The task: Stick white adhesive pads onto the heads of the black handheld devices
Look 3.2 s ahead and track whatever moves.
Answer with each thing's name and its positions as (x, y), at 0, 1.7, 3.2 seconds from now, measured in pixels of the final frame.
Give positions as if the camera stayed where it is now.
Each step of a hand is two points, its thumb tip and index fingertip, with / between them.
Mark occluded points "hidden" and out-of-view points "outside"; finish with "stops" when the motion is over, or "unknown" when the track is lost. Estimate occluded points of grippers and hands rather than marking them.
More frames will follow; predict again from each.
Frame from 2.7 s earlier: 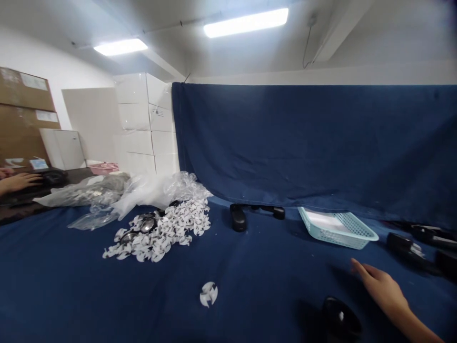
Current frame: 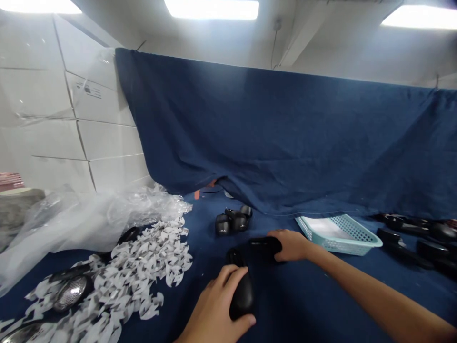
black handheld device: (241, 286) hidden (246, 298)
black handheld device: (263, 248) (271, 256) (271, 256)
black handheld device: (223, 225) (223, 225) (207, 276)
black handheld device: (239, 221) (233, 227) (232, 246)
right hand: (273, 254)/(267, 239) (222, 221)/(222, 217) (249, 248)/(243, 240)

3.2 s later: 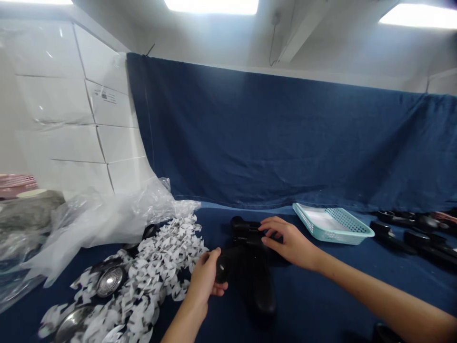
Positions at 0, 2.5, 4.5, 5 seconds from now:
black handheld device: (389, 335) (389, 335) (328, 318) (328, 320)
white bladed pad piece: hidden (397, 306) (326, 298) (326, 299)
right hand: (264, 239)/(258, 233) (412, 313)/(387, 308) (343, 329)/(315, 283) (341, 329)/(324, 294)

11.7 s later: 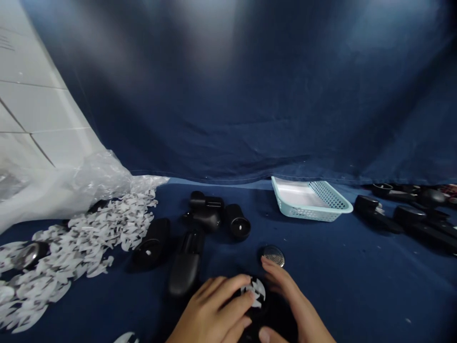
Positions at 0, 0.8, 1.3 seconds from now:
black handheld device: (255, 314) (255, 341) (257, 335)
white bladed pad piece: (253, 292) (260, 315) (257, 307)
left hand: (239, 313)/(256, 300) outside/(258, 316) outside/(254, 305)
right hand: (262, 327)/(260, 270) outside/(257, 287) (276, 341)/(258, 293)

